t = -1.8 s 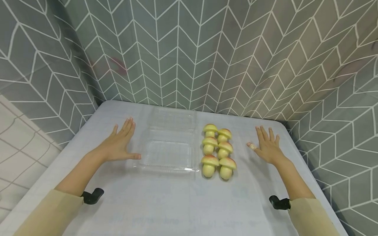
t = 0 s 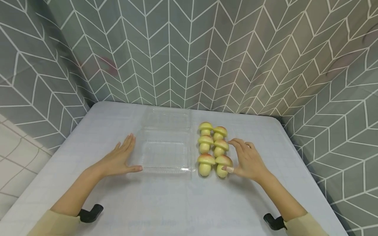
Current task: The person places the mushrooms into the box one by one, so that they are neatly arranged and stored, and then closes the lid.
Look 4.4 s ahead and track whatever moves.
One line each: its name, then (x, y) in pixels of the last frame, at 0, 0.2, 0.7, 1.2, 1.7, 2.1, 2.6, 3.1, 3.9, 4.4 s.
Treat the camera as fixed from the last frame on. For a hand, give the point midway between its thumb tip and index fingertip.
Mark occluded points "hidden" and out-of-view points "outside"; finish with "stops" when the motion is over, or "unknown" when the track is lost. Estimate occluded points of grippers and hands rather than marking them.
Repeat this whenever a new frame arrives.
yellow mushroom with reddish cap: (223, 166) (223, 166) (222, 168) (222, 168) (227, 159) (227, 148) (213, 140) (199, 139) (181, 148) (178, 156)
right hand: (225, 156) (224, 161) (220, 170) (219, 171) (225, 162) (226, 150) (212, 142) (197, 142) (178, 151) (175, 158)

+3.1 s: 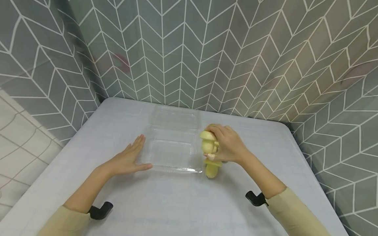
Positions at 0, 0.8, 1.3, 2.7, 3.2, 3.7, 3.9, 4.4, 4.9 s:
yellow mushroom with reddish cap: (208, 141) (189, 149) (186, 156) stops
right hand: (205, 143) (185, 151) (183, 158) (188, 152) (196, 153) (209, 148) (213, 148) (220, 150) (214, 162)

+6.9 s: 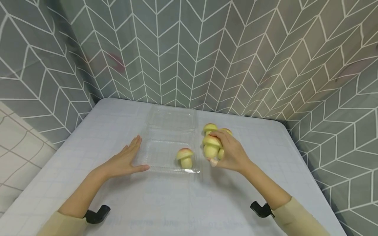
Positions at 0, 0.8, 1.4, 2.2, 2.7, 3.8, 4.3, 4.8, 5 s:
yellow mushroom with reddish cap: (211, 146) (201, 136) (195, 132) (188, 136) (185, 137) (183, 148) (183, 150) stops
right hand: (210, 147) (199, 137) (192, 133) (185, 137) (183, 140) (182, 149) (178, 154) (180, 158) (182, 158)

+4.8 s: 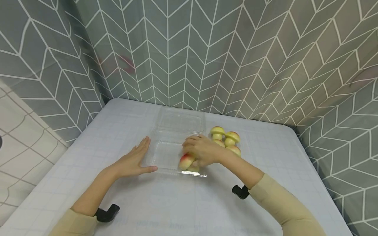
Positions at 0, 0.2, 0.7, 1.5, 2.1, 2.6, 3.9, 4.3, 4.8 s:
yellow mushroom with reddish cap: (234, 151) (234, 151) (234, 151) (234, 151) (234, 151) (234, 151) (232, 152) (228, 143) (212, 136)
right hand: (187, 160) (189, 160) (196, 153) (222, 144) (230, 146) (232, 152) (229, 153) (225, 145) (209, 137)

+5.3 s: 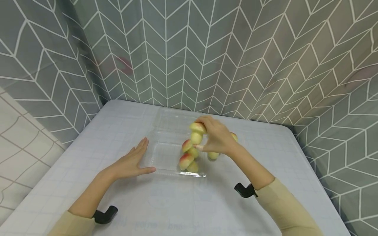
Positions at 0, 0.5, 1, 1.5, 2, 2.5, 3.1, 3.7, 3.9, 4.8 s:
yellow mushroom with reddish cap: (197, 133) (185, 136) (177, 141) (174, 145) (172, 147) stops
right hand: (194, 134) (181, 138) (174, 144) (170, 147) (167, 149) (168, 150) (171, 147) (187, 142) (196, 141) (215, 145)

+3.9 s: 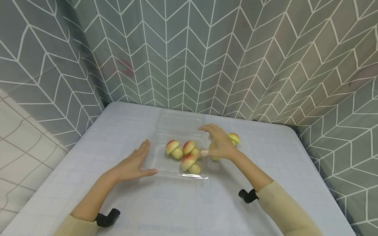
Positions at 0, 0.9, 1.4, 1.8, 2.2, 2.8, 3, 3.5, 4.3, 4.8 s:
yellow mushroom with reddish cap: (214, 152) (214, 152) (214, 152) (216, 152) (218, 151) (215, 141) (212, 140) (200, 139) (180, 148) (171, 156)
right hand: (198, 142) (216, 146) (214, 151) (213, 155) (216, 152) (213, 143) (209, 141) (197, 139) (179, 146) (169, 157)

